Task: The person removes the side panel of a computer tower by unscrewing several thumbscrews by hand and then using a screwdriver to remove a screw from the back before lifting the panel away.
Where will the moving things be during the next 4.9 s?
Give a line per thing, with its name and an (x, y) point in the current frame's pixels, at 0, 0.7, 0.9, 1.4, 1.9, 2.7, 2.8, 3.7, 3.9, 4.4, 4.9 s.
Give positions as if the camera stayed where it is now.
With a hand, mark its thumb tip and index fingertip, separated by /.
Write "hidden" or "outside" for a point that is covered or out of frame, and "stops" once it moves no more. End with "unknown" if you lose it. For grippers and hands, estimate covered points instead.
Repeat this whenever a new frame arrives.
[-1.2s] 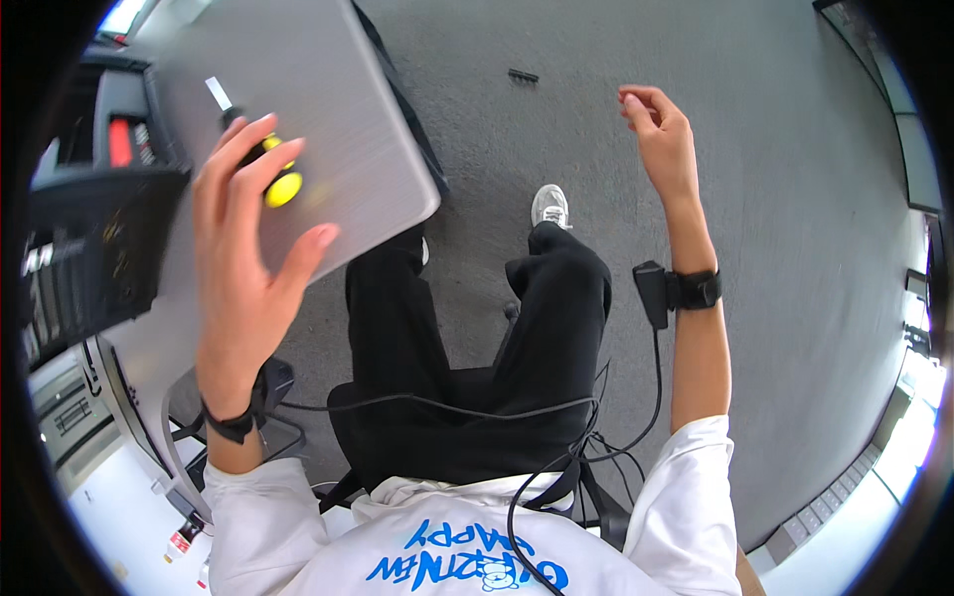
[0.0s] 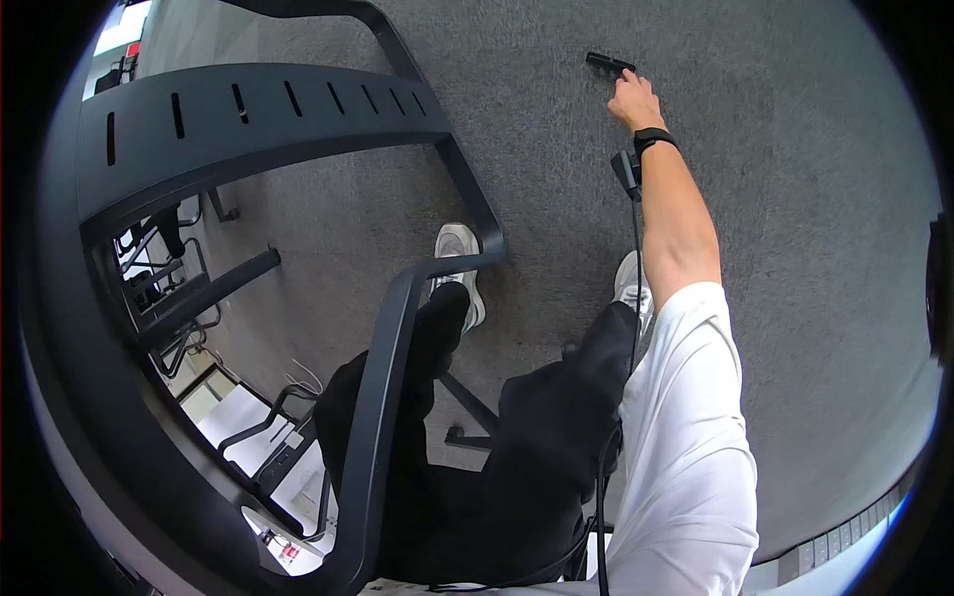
small black plastic bracket: (610, 64) (678, 232) (733, 335) (146, 559) (144, 570) stops
black and yellow screwdriver: outside outside outside outside (235, 594) outside outside (214, 592) (213, 590) (222, 587) (220, 587)
left hand: outside outside outside outside outside (143, 544)/(121, 530) (143, 543)/(121, 530) (144, 527)/(128, 521) (146, 522)/(134, 517) stops
right hand: (620, 96)/(621, 87) (686, 241)/(681, 228) (753, 389)/(743, 360) outside/(183, 571) (266, 595)/(223, 586) outside/(220, 595) outside outside/(229, 592) outside/(228, 589) outside/(233, 586) outside/(235, 592)

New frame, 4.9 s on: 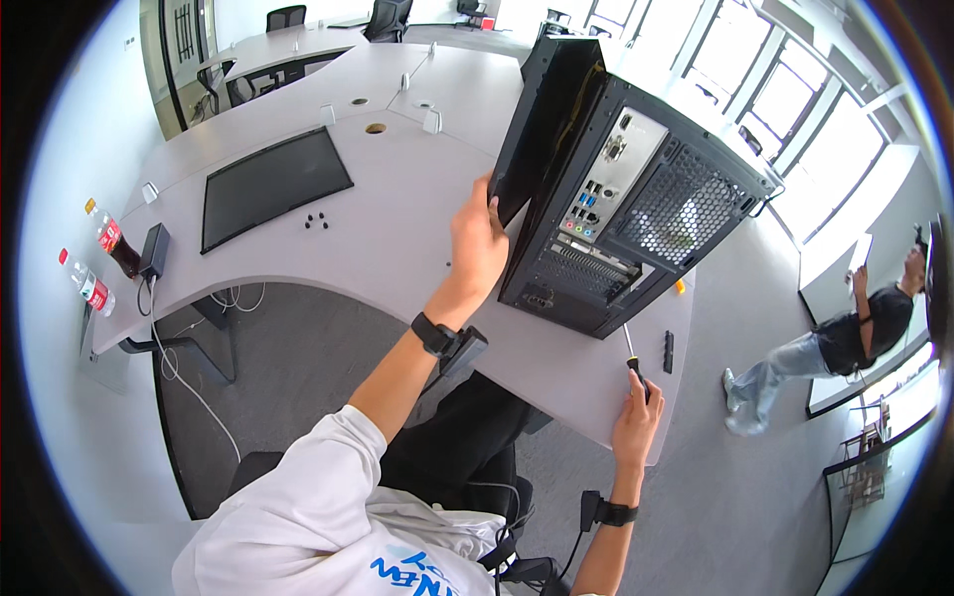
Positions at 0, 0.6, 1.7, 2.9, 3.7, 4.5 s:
black and yellow screwdriver: (634, 367) (638, 366) (634, 366) (631, 365) (673, 300) (641, 316)
black computer side panel: (546, 127) (516, 126) (260, 139) (268, 171) (292, 178) (292, 178)
left hand: (489, 202)/(495, 172) (476, 220)/(470, 198) (246, 155)/(236, 155) (257, 179)/(259, 188) (542, 241)/(521, 200) (559, 308)/(518, 217)
right hand: (633, 400)/(633, 374) (635, 403)/(637, 374) (638, 399)/(635, 375) (633, 396)/(631, 373) (649, 320)/(661, 296) (618, 318)/(643, 298)

